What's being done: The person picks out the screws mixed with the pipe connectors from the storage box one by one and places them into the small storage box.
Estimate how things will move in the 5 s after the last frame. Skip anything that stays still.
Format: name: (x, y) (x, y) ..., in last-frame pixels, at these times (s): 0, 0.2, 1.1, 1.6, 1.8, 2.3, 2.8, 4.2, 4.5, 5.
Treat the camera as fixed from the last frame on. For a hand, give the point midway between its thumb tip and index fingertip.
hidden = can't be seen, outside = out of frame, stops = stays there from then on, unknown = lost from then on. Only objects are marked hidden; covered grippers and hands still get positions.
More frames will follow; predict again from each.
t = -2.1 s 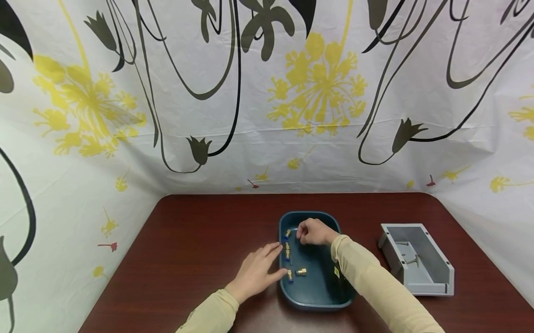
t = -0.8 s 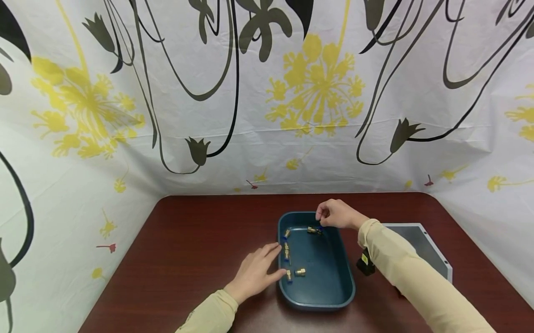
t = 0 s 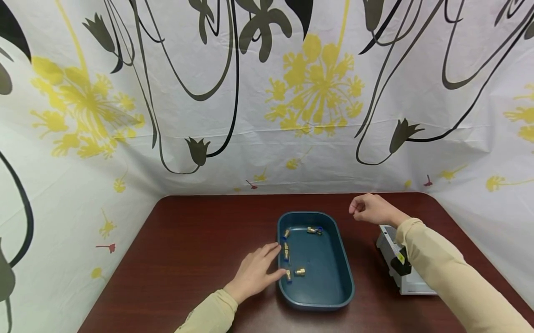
small metal screw: (352, 216) (365, 214) (397, 226) hidden hidden hidden hidden hidden hidden hidden
right hand: (359, 216) (371, 214) (402, 227) (404, 232) (393, 226) (332, 221) (302, 238) (294, 256) (298, 255) (300, 255)

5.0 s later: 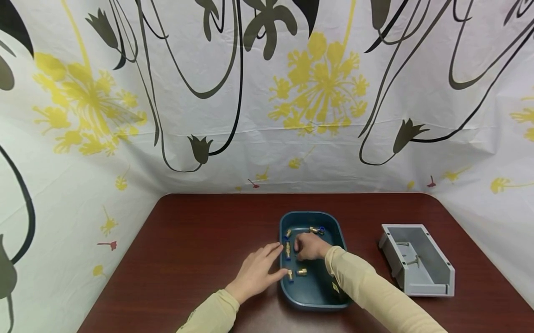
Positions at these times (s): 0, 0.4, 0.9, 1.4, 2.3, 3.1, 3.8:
small metal screw: hidden (299, 249) (303, 243) (310, 232) (339, 222) (372, 222) (392, 225)
right hand: (302, 255) (305, 251) (310, 243) (317, 234) (346, 223) (379, 223) (399, 225)

